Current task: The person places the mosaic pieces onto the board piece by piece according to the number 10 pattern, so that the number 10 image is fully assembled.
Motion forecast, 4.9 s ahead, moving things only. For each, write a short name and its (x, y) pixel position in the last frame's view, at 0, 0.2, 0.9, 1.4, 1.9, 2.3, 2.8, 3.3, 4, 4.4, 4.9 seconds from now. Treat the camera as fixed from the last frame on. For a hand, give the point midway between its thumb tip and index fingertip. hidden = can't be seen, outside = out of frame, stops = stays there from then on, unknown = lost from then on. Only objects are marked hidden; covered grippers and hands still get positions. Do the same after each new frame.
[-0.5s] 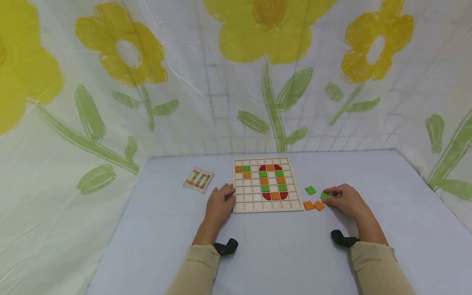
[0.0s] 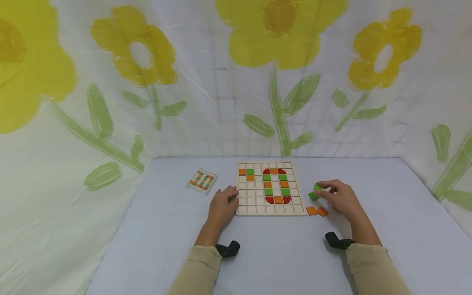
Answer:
green square tile: (319, 188) (289, 179) (252, 184) stops
orange square tile: hidden (340, 208) (340, 208) (340, 208) (340, 208) (340, 208) (338, 207) (332, 201) (255, 186) (251, 192) (251, 192)
right hand: (312, 188) (285, 182) (247, 185) (248, 183) (291, 176) (328, 195) (334, 209) (329, 202) (253, 188) (249, 191) (265, 186)

